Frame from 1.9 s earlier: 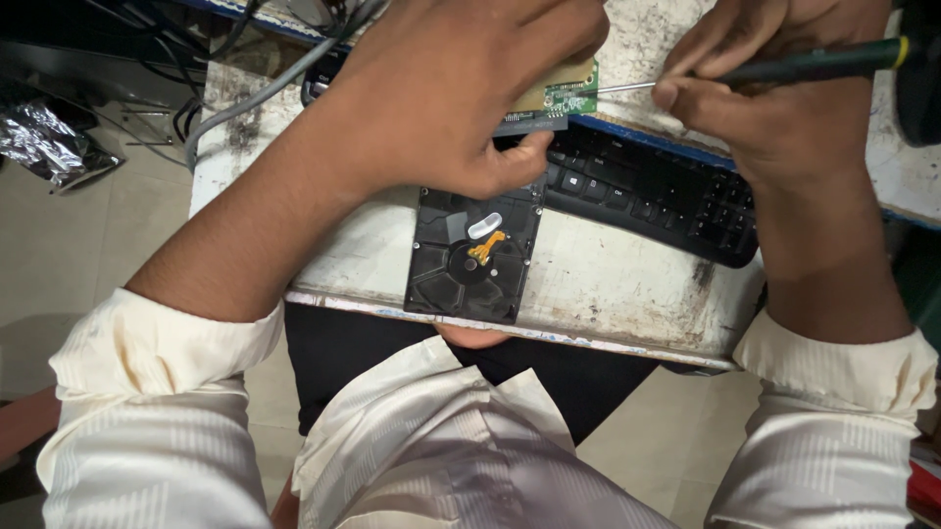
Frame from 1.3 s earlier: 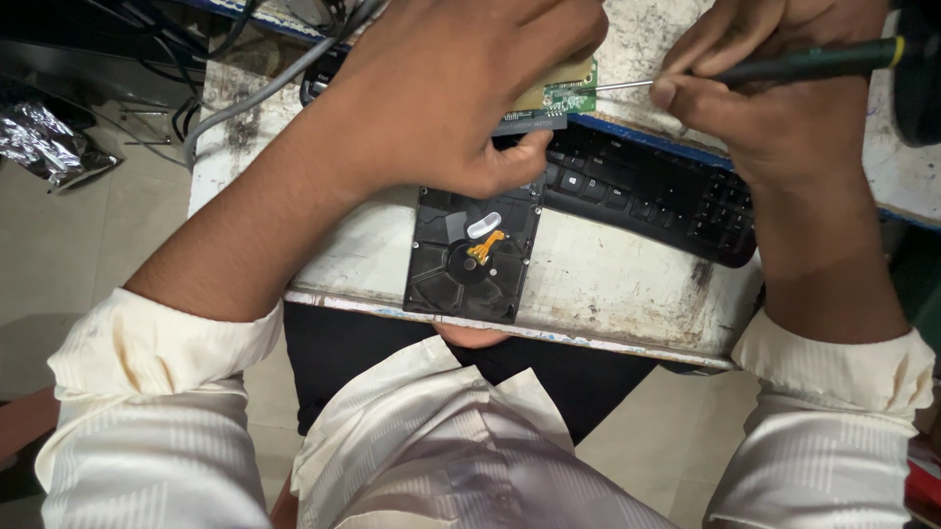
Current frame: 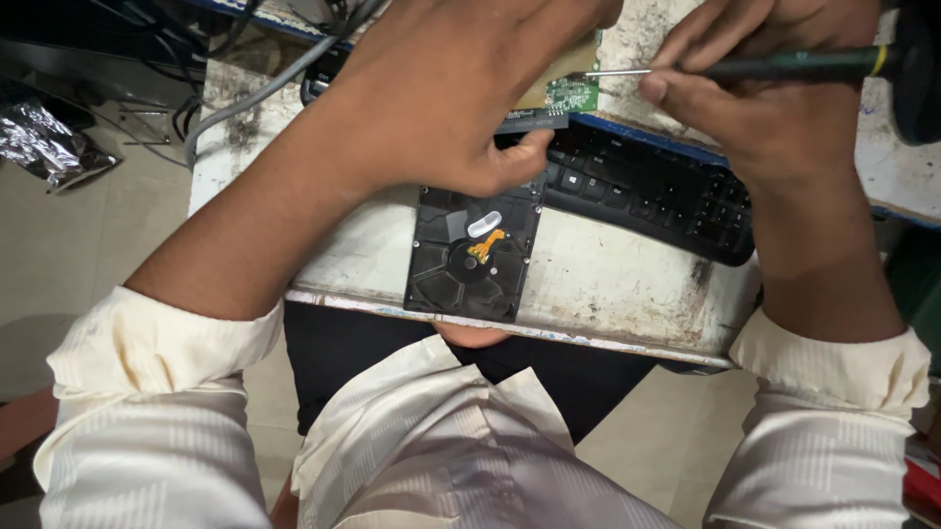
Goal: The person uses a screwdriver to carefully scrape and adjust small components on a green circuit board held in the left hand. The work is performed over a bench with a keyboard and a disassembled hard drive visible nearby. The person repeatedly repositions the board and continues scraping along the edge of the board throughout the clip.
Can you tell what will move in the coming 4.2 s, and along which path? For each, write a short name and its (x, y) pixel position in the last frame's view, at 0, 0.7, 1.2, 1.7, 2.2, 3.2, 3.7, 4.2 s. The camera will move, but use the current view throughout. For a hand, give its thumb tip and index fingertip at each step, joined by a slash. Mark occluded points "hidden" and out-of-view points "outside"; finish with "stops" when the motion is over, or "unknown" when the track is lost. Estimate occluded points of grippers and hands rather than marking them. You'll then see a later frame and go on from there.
green circuit board with tan pad: (553, 79) (553, 89) (547, 97) (550, 100) (554, 100) (549, 103) (538, 125) (517, 137)
dark-handled screwdriver with yellow ring: (743, 68) (744, 84) (730, 91) (731, 92) (734, 91) (765, 69) (675, 90) (705, 106)
left hand: (535, 143)/(591, 11) (533, 149)/(567, 48) (531, 156)/(561, 54) (534, 156)/(563, 58) (537, 157)/(569, 59) (530, 166)/(585, 28) (514, 195)/(548, 78) (503, 203)/(546, 73)
right hand: (650, 80)/(687, 82) (648, 87)/(690, 91) (640, 93)/(684, 93) (644, 93)/(689, 94) (650, 94)/(695, 94) (683, 70)/(714, 66) (683, 98)/(692, 100) (652, 120)/(683, 110)

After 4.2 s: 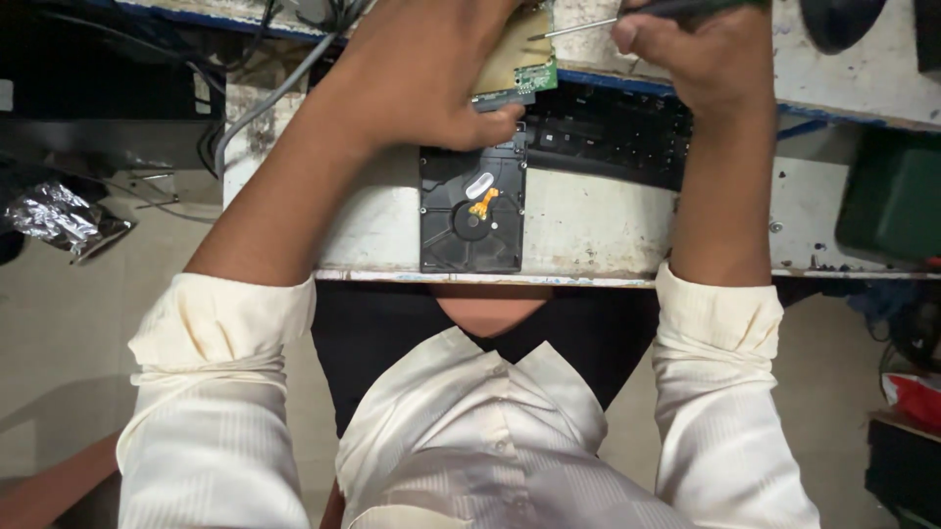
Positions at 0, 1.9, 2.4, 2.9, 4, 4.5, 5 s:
green circuit board with tan pad: (512, 54) hidden hidden hidden (487, 63) stops
dark-handled screwdriver with yellow ring: (656, 9) (666, 35) (665, 36) (661, 35) stops
right hand: (617, 32)/(640, 17) (610, 58)/(640, 43) (600, 53)/(636, 39) (603, 57)/(636, 41) stops

